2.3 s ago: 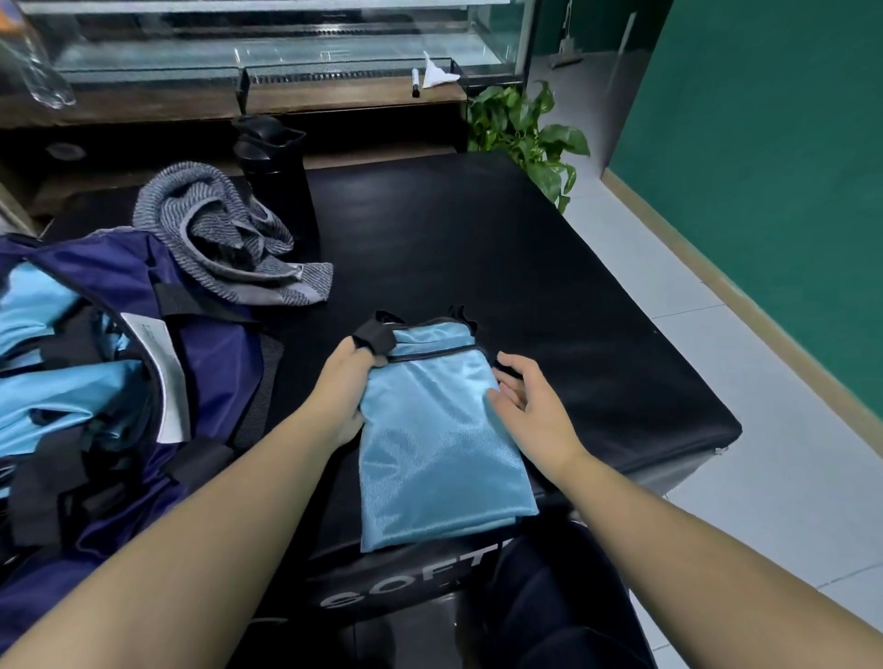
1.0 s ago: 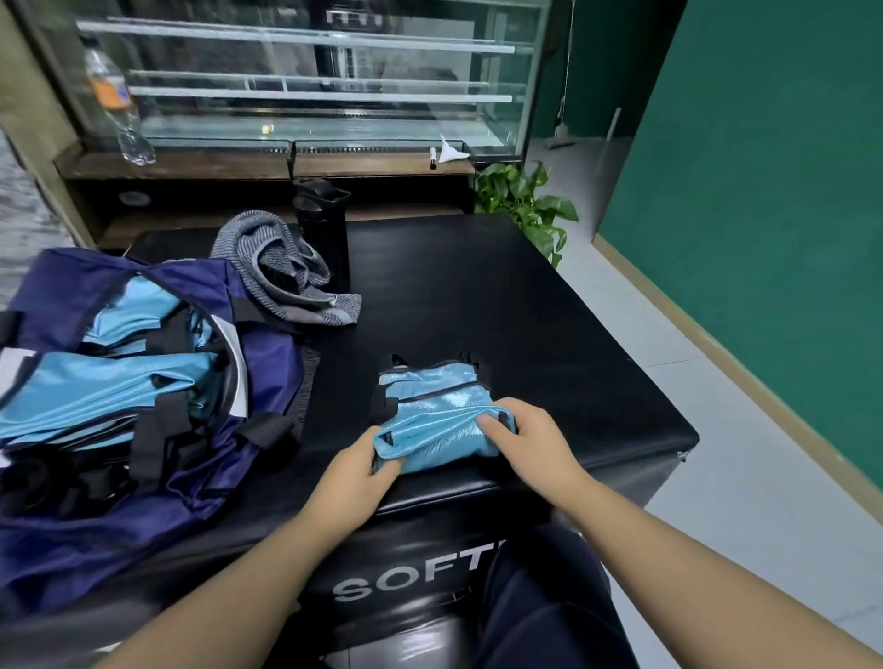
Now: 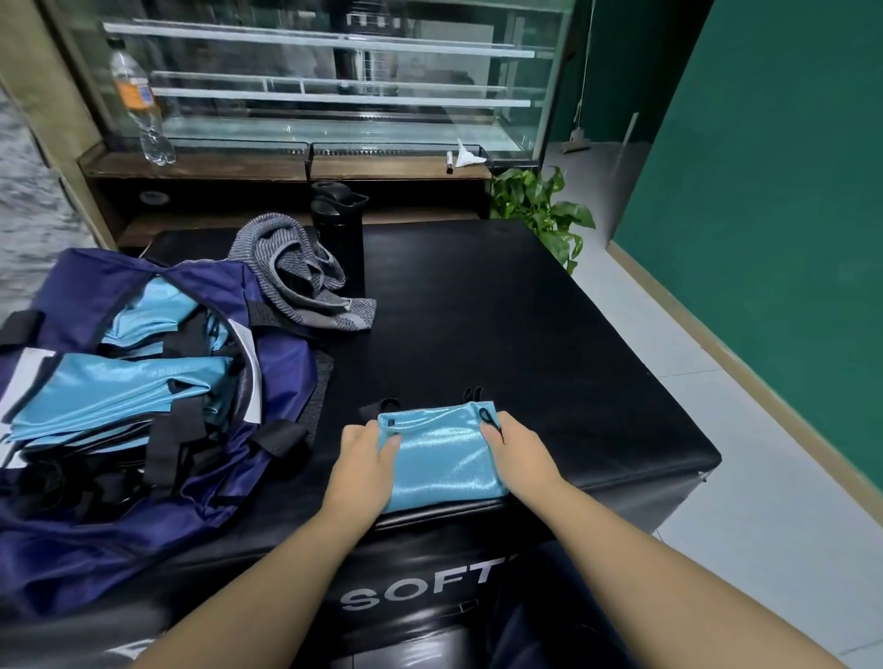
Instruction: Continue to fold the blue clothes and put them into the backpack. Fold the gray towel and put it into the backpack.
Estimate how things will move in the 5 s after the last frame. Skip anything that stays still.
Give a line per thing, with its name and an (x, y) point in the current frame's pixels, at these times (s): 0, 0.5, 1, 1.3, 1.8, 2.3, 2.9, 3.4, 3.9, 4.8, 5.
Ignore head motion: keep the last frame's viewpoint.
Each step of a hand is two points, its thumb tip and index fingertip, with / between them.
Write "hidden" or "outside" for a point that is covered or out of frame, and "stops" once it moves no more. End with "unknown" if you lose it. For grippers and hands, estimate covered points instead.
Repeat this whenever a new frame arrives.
light blue garment with black trim: (440, 455) (438, 464) (352, 514) (252, 470) (142, 379) (122, 345) (134, 360) (139, 358) (80, 371) stops
gray striped towel: (294, 273) (294, 273) (294, 273) (294, 273) (294, 273) (294, 273) (294, 273) (285, 262) (312, 300) (291, 407) (275, 401)
left hand: (393, 434)/(387, 437) (393, 429)/(382, 446) (372, 445)/(357, 423) (298, 416)/(269, 372) (102, 359)/(91, 347) (138, 336)/(117, 324) (186, 396)/(191, 365) (187, 403)/(191, 366) (185, 388)/(181, 346) (217, 301)/(239, 309) (87, 290)/(112, 294)
right hand: (483, 418)/(490, 441) (479, 441)/(490, 447) (356, 465)/(337, 393) (291, 419)/(278, 395) (232, 350)/(236, 371) (186, 357)/(193, 319) (289, 316)/(284, 314) (287, 299)/(289, 297) (368, 332)/(345, 309) (358, 342)/(345, 329) (431, 331)/(418, 322)

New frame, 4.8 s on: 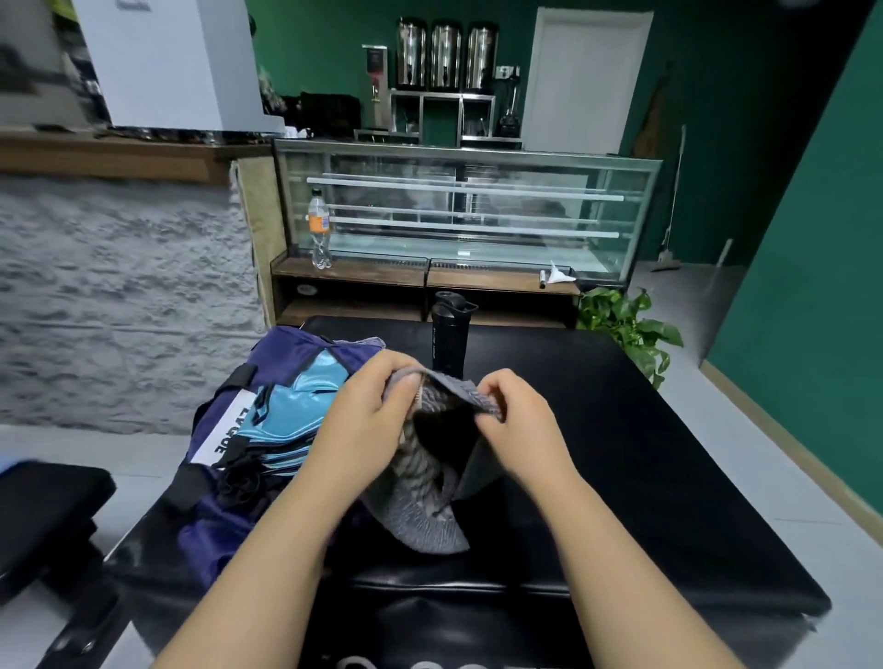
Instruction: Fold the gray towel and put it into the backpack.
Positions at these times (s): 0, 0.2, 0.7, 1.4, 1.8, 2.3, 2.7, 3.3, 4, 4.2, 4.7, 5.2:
gray striped towel: (428, 455) (415, 450) (459, 489) (424, 454) (451, 473) (453, 501) (453, 499) (452, 510) (511, 466) (510, 467) (503, 430) (517, 459)
left hand: (411, 373)/(425, 380) (350, 359)/(361, 362) (467, 421)/(444, 355) (374, 382)/(383, 364) (424, 396)/(406, 362) (457, 423)/(464, 407) (457, 418)/(470, 417) (470, 409)/(471, 407) (446, 400)/(426, 394) (424, 386)/(388, 377) (382, 305)/(354, 306) (400, 273)/(359, 267)
right hand: (481, 415)/(476, 403) (532, 415)/(524, 407) (497, 392)/(481, 393) (540, 429)/(536, 431) (504, 407)/(499, 439) (467, 426)/(463, 400) (478, 418)/(462, 412) (490, 402)/(459, 392) (614, 338)/(603, 351) (656, 338)/(646, 349) (719, 319)/(708, 335) (788, 291)/(767, 309)

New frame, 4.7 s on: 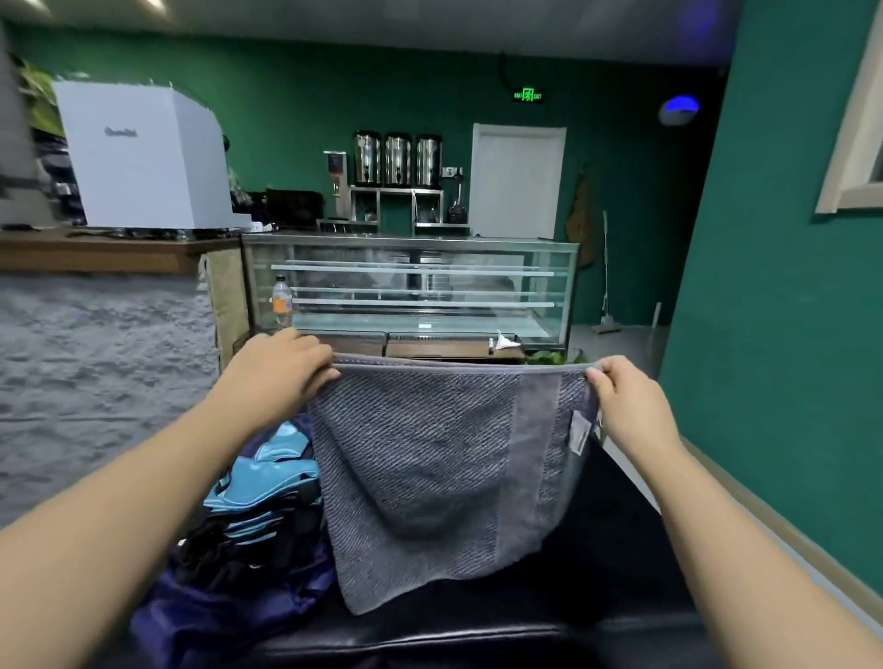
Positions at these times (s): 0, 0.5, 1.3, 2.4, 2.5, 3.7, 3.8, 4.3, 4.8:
gray striped towel: (444, 472) (454, 496) (478, 546) (424, 579) (428, 579) (451, 546) (452, 555) (430, 562) (451, 540)
left hand: (336, 371)/(313, 373) (349, 344)/(316, 341) (435, 489)/(477, 464) (433, 465)/(431, 464) (441, 484)/(434, 471) (433, 439)/(405, 427) (423, 446)/(400, 428) (419, 432)/(419, 403) (430, 422)/(417, 430)
right hand: (594, 366)/(590, 379) (626, 342)/(618, 356) (531, 422)/(515, 417) (433, 466)/(429, 477) (441, 467)/(434, 472) (536, 412)/(523, 426) (535, 416)/(523, 437) (503, 445)/(493, 453) (488, 426)/(500, 431)

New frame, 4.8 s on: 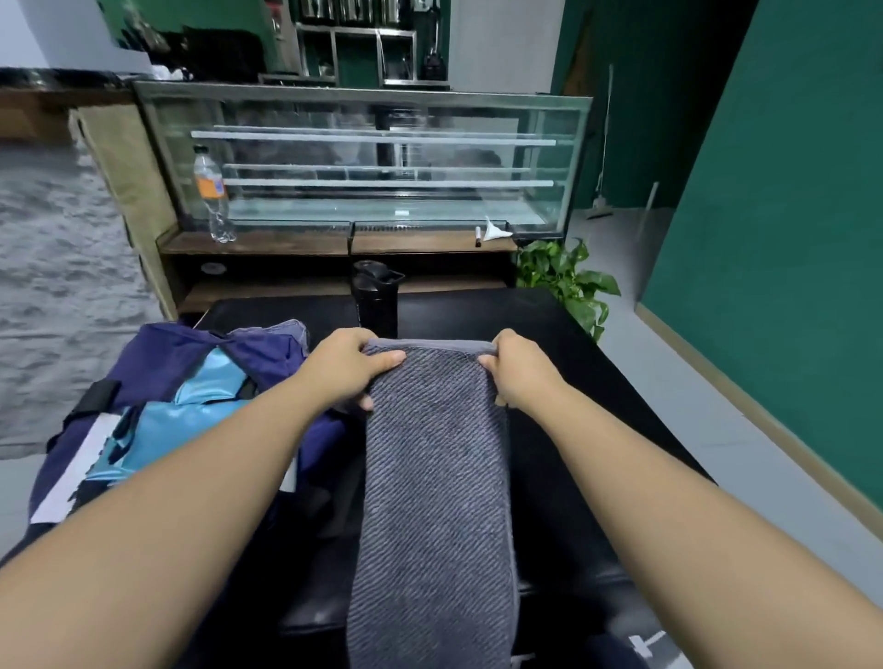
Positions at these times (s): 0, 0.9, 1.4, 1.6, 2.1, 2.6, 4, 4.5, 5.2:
gray striped towel: (436, 497) (451, 491) (455, 497) (455, 497) (444, 493) (439, 554) (437, 545) (433, 552) (329, 581)
left hand: (404, 353)/(387, 364) (445, 548)/(438, 498) (389, 622)/(441, 573) (404, 608)/(441, 561) (396, 533)/(414, 517) (378, 497)/(392, 508) (377, 527)/(363, 541) (386, 538)/(383, 553) (242, 586)/(253, 535)
right hand: (482, 353)/(497, 358) (497, 515)/(515, 492) (545, 570)/(508, 547) (556, 589)/(513, 545) (522, 560)/(502, 539) (497, 501)/(500, 516) (497, 551)/(486, 533) (469, 525)/(487, 502) (304, 606)/(310, 559)

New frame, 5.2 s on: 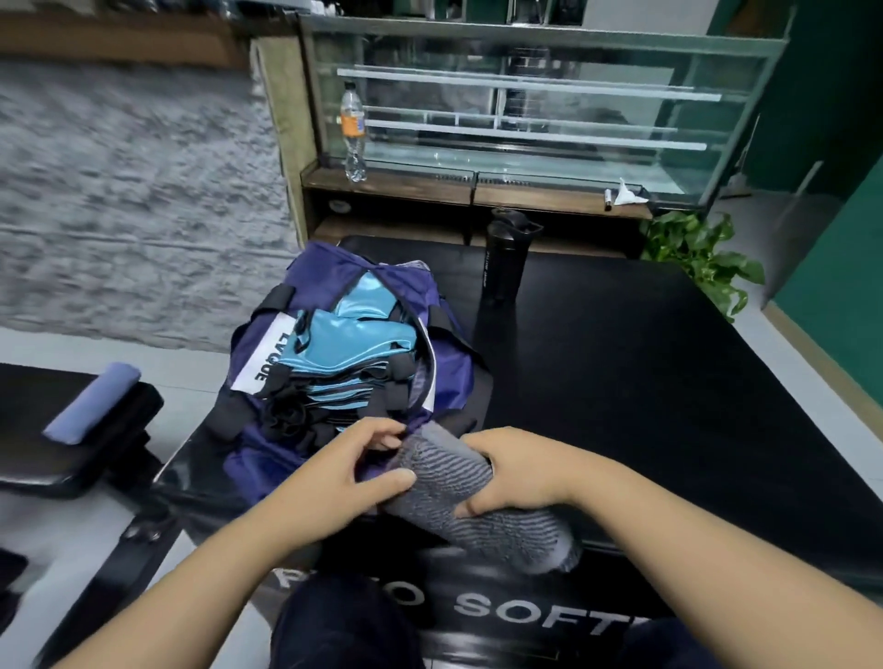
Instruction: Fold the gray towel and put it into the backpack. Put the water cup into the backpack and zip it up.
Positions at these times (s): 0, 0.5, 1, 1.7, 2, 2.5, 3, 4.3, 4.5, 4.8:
gray striped towel: (469, 497) (438, 385) (383, 357) (363, 355) (332, 376) (321, 396) (323, 392) hidden hidden hidden
purple duffel bag: (348, 370) (348, 370) (348, 370) (343, 382) (348, 387) (347, 392) (345, 394) (344, 399) (354, 400) (321, 382)
left hand: (416, 478)/(412, 440) (334, 456)/(342, 430) (333, 512)/(327, 481) (328, 473)/(324, 466) (329, 444)/(314, 443) (251, 372)/(234, 374) (256, 329)/(256, 338) (387, 275)/(364, 325) (329, 330)/(335, 334) (282, 247)/(310, 252)
right hand: (452, 512)/(455, 473) (420, 357)/(420, 344) (380, 346)/(402, 319) (361, 349)/(390, 313) (338, 407)/(341, 337) (363, 409)/(344, 348) (339, 398)/(317, 394) (347, 308)/(330, 329) (366, 352)/(333, 355) (507, 323)/(488, 319)

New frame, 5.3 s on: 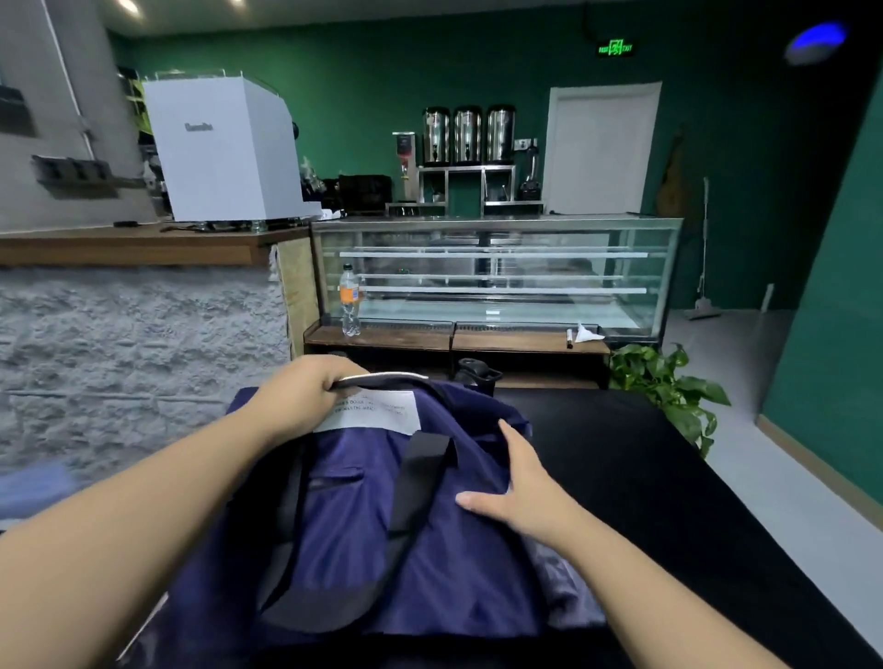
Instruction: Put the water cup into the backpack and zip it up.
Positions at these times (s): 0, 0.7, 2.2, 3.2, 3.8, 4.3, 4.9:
purple duffel bag: (373, 510) (410, 543) (387, 522) (403, 554) (416, 543) (408, 542) (414, 551)
black shaker water cup: (476, 375) (476, 375) (493, 396) (657, 553) (613, 549) (617, 541) (608, 563)
left hand: (342, 389)/(363, 396) (447, 473)/(458, 448) (459, 460)/(439, 484) (513, 559)/(515, 551) (536, 509)/(529, 519) (538, 509)/(531, 505) (541, 515)/(523, 528)
right hand: (453, 495)/(498, 421) (491, 486)/(466, 474) (529, 394)/(519, 395) (709, 503)/(713, 541) (639, 508)/(621, 521) (647, 507)/(628, 517) (630, 536)/(609, 547)

